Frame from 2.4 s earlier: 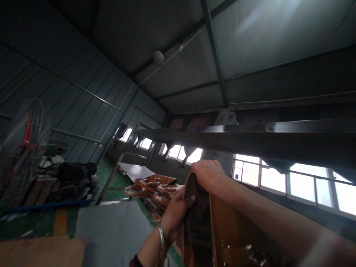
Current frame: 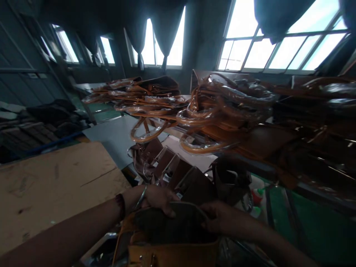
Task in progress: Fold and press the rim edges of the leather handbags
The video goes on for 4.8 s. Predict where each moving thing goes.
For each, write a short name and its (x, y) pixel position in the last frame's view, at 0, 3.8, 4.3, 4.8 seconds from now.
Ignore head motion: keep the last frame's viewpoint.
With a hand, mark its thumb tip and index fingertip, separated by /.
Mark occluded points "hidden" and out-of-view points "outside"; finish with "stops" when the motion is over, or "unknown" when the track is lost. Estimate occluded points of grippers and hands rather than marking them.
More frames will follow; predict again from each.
tan leather handbag: (172, 239) hidden (171, 82) (171, 82)
left hand: (176, 222)/(183, 217) (45, 218)/(54, 206) outside outside

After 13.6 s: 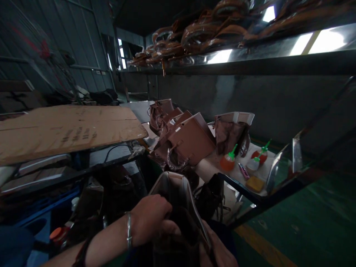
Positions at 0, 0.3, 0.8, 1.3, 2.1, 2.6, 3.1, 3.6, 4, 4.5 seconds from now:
brown leather handbag with dark lining: (178, 226) (183, 233) (189, 231) (196, 236) (192, 237) (186, 222) (184, 232) (186, 235) (184, 229) (178, 233)
left hand: (178, 229)/(166, 225) (179, 216)/(174, 220) (189, 217)/(191, 226) (201, 221)/(195, 223) (204, 214)/(201, 218) (191, 231)/(189, 241) (191, 217)/(187, 223) (194, 213)/(192, 219) (192, 211)/(191, 215) (191, 206)/(189, 207)
right hand: (202, 242)/(196, 220) (213, 249)/(203, 225) (225, 258)/(210, 229) (229, 263)/(214, 233) (220, 248)/(218, 238) (214, 245)/(205, 229) (210, 243)/(206, 244) (211, 239)/(207, 249) (211, 237)/(205, 247) (207, 239)/(201, 239)

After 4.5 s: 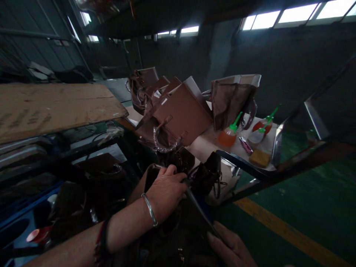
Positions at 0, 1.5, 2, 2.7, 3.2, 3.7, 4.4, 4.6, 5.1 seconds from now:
brown leather handbag with dark lining: (170, 231) hidden hidden (177, 228) (175, 228) (174, 229) (172, 227) (170, 222) (165, 224)

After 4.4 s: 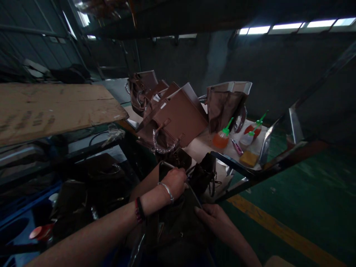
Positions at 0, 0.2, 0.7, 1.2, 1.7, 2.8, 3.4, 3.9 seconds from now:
brown leather handbag with dark lining: (170, 219) (168, 215) (164, 215) (154, 223) (157, 222) (159, 219) (156, 214) (157, 212)
left hand: (186, 185)/(184, 185) (186, 185)/(184, 185) (168, 191)/(168, 190) (167, 186)/(162, 187) (171, 180)/(166, 179) (173, 177)/(167, 175) (173, 178)/(173, 173) (172, 179)/(173, 178)
right hand: (196, 208)/(199, 222) (191, 197)/(191, 207) (184, 199)/(183, 207) (182, 203)/(182, 213) (182, 202)/(180, 209) (183, 203)/(179, 208) (182, 203)/(177, 207) (184, 198)/(183, 199)

